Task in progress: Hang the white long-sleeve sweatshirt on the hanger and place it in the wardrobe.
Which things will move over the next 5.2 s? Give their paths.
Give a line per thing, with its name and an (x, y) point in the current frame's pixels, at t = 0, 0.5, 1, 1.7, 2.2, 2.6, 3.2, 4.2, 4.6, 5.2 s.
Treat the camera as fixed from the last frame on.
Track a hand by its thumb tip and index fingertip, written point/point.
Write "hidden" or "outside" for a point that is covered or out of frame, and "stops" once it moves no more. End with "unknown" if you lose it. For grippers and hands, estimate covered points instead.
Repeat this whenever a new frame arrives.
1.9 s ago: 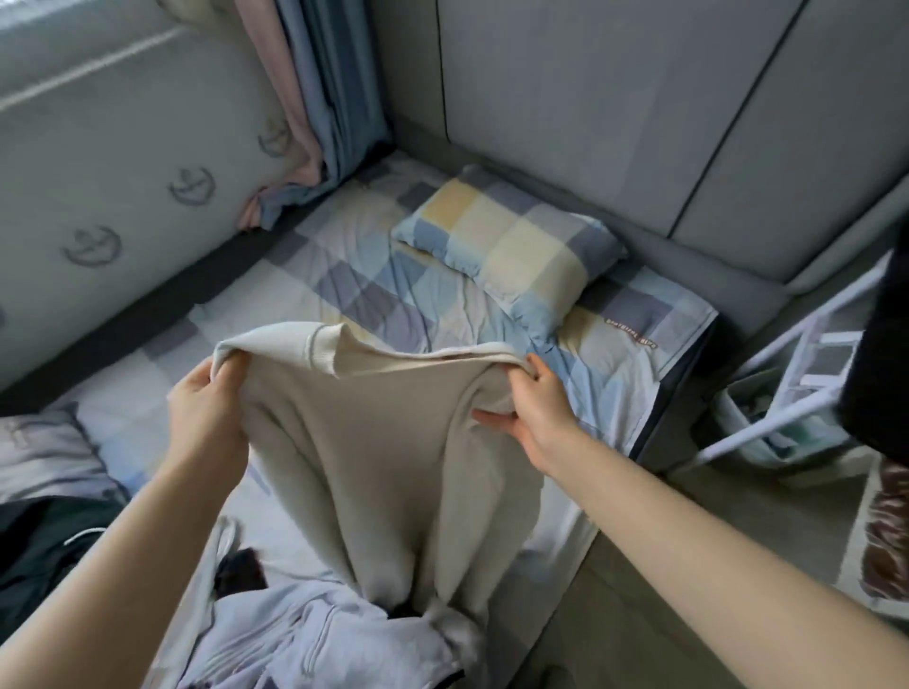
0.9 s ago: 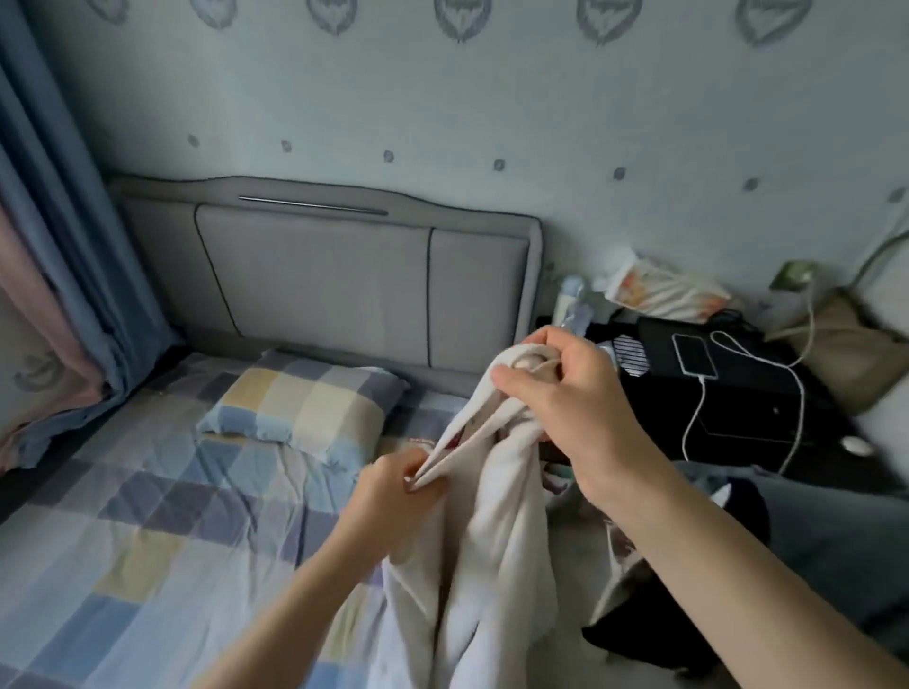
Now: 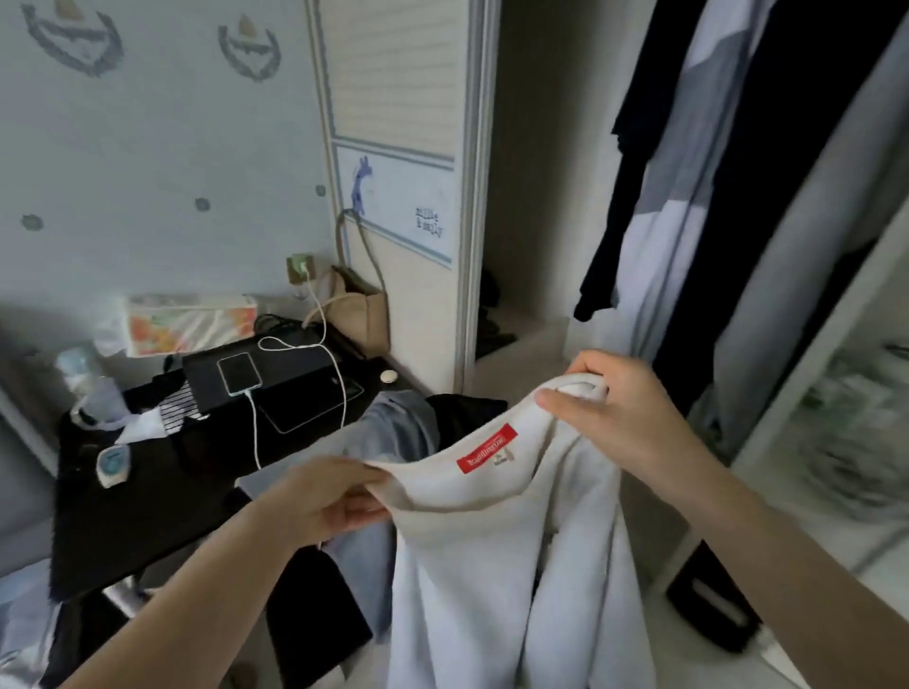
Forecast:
white long-sleeve sweatshirt: (504, 568) (578, 411) (522, 298) (534, 234) (525, 191) (527, 180) (536, 167) (531, 166) (513, 232) (491, 290)
white wire hanger: hidden hidden hidden outside outside outside outside outside outside (562, 132)
left hand: (384, 484)/(388, 483) (508, 319)/(505, 330) (483, 192)/(483, 202) (515, 117)/(520, 130) (548, 64)/(548, 73) (546, 67)/(545, 78) (556, 75)/(551, 89) (544, 93)/(541, 109) (526, 133)/(516, 136) (499, 182)/(500, 185)
right hand: (539, 393)/(572, 403) (683, 278)/(695, 291) (609, 220)/(619, 228) (611, 193)/(614, 206) outside outside outside outside outside (632, 146)/(625, 155)

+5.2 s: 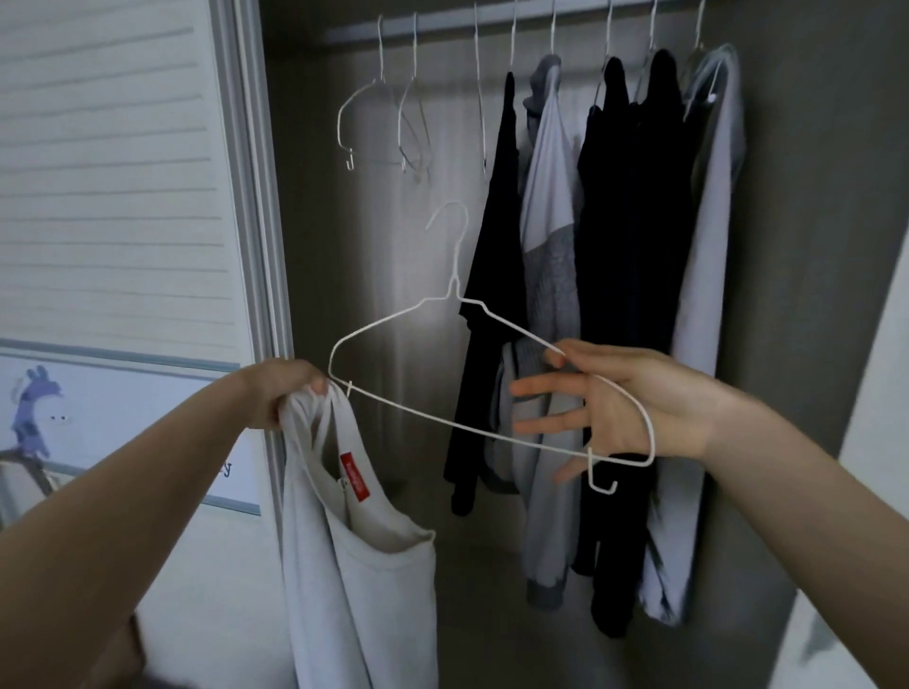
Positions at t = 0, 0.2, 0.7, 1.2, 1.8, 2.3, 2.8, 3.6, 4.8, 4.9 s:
white long-sleeve sweatshirt: (355, 568) (347, 569) (366, 565) (361, 575) (389, 561) (392, 581) (422, 595) (516, 582) (514, 487) (514, 471)
white wire hanger: (469, 362) (487, 386) (451, 434) (436, 439) (467, 445) (452, 441) (396, 458) (501, 375) (517, 328) (518, 313)
left hand: (323, 395)/(322, 397) (312, 390)/(297, 390) (367, 387)/(371, 396) (406, 394)/(419, 377) (441, 387)/(434, 395) (450, 391)/(439, 413) (389, 423)/(369, 450) (385, 378)/(371, 403) (431, 337)/(423, 353) (419, 324)/(403, 350)
right hand: (557, 366)/(555, 378) (598, 382)/(586, 399) (555, 441)/(544, 454) (541, 447)/(539, 473) (553, 483)/(540, 501) (477, 589)/(457, 542) (573, 546)/(570, 545) (627, 429)/(621, 436) (607, 374)/(628, 406) (618, 355)/(636, 390)

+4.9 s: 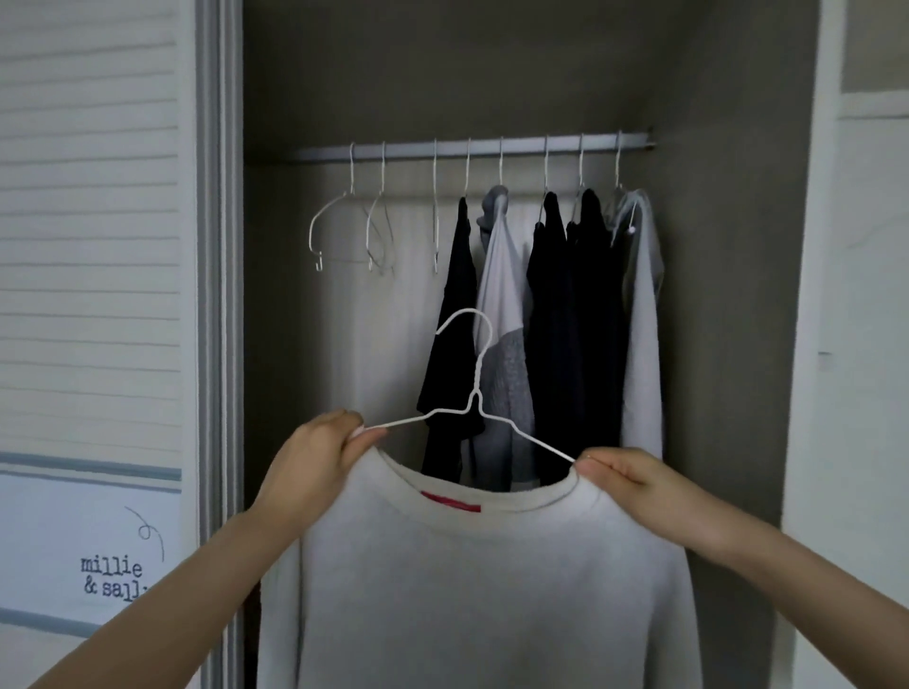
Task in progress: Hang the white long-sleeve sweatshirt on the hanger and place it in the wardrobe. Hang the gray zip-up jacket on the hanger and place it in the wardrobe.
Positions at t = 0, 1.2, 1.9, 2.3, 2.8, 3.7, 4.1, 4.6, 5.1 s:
white long-sleeve sweatshirt: (476, 590) (453, 436) (444, 359) (419, 344) (417, 352) (349, 393) (368, 437) (384, 483) (469, 558)
white wire hanger: (476, 423) (443, 235) (456, 176) (440, 182) (423, 197) (429, 199) (429, 199) (429, 199) hidden
left hand: (379, 430)/(362, 455) (433, 301)/(445, 298) (456, 303)/(437, 230) (407, 294)/(424, 255) (399, 304)/(423, 280) (360, 332)/(349, 313) (357, 477)/(357, 456) (343, 588)/(343, 574) outside
right hand: (571, 461)/(590, 497) (451, 215)/(450, 228) (434, 168)/(446, 174) (423, 180)/(424, 183) (421, 196)/(422, 195) (378, 240)/(394, 220) (364, 335)/(377, 293) (387, 519)/(385, 446) outside

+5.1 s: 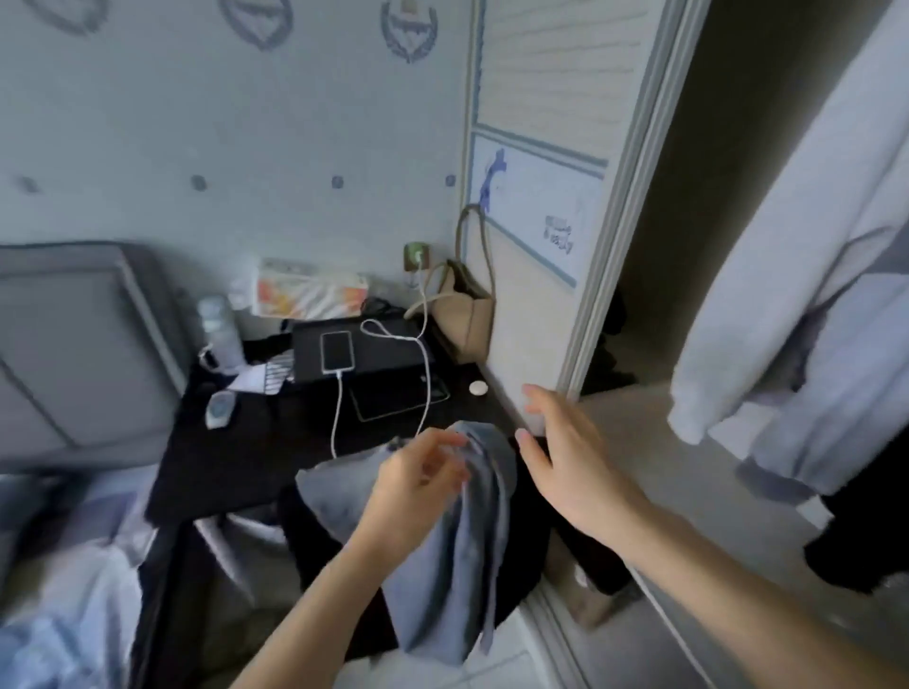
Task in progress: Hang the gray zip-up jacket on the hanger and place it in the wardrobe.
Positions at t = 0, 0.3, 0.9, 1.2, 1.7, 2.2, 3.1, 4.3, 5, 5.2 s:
left hand: (452, 466)/(467, 453) outside unknown
right hand: (518, 432)/(522, 388) outside/(218, 648) outside outside outside outside unknown

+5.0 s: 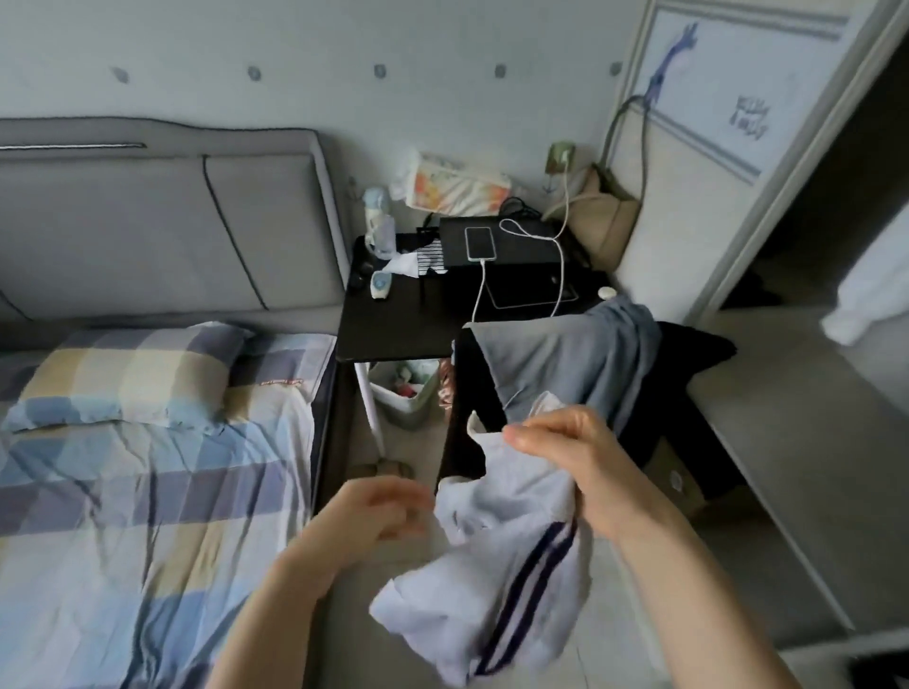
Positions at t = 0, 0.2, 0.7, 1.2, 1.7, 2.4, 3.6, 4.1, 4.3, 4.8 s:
gray zip-up jacket with navy stripes: (497, 568) (629, 533) (789, 515) (855, 332) outside outside outside outside outside outside
left hand: (402, 519)/(424, 504) (530, 430)/(539, 419) (747, 452)/(735, 394) (841, 322)/(824, 342) outside outside outside outside outside outside
right hand: (501, 433)/(569, 457) (630, 426)/(671, 477) (838, 380)/outside outside outside outside outside outside unknown

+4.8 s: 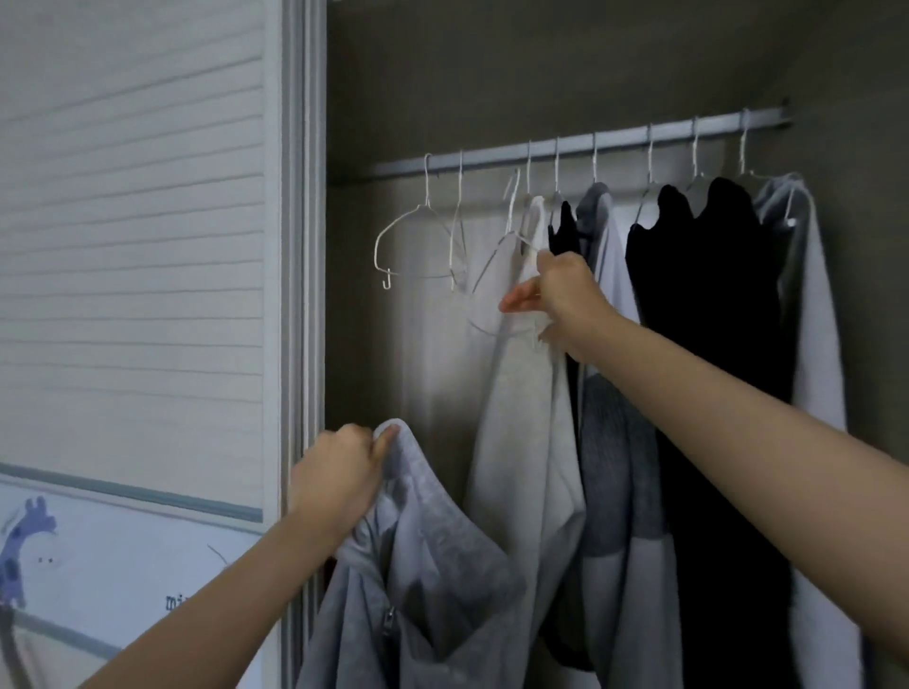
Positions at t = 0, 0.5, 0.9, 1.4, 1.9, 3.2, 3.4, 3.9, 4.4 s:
gray zip-up jacket with navy stripes: (412, 590) outside outside outside outside outside outside outside outside
white wire hanger: (508, 281) (554, 452) (554, 523) (554, 611) (548, 659) (454, 654) (464, 651) (504, 629) (599, 605)
left hand: (396, 421)/(373, 463) (413, 497)/(406, 522) (396, 522)/(398, 551) (442, 519)/(435, 563) (505, 569)/(525, 587) (446, 563)/(419, 611) (448, 559)/(423, 610) (475, 547)/(459, 594) (598, 551)/(566, 611)
right hand: (544, 255)/(540, 263) (733, 414)/(737, 455) (757, 514)/(795, 590) (719, 591)/(775, 662) (723, 674)/outside outside outside outside (634, 622)/(628, 564)

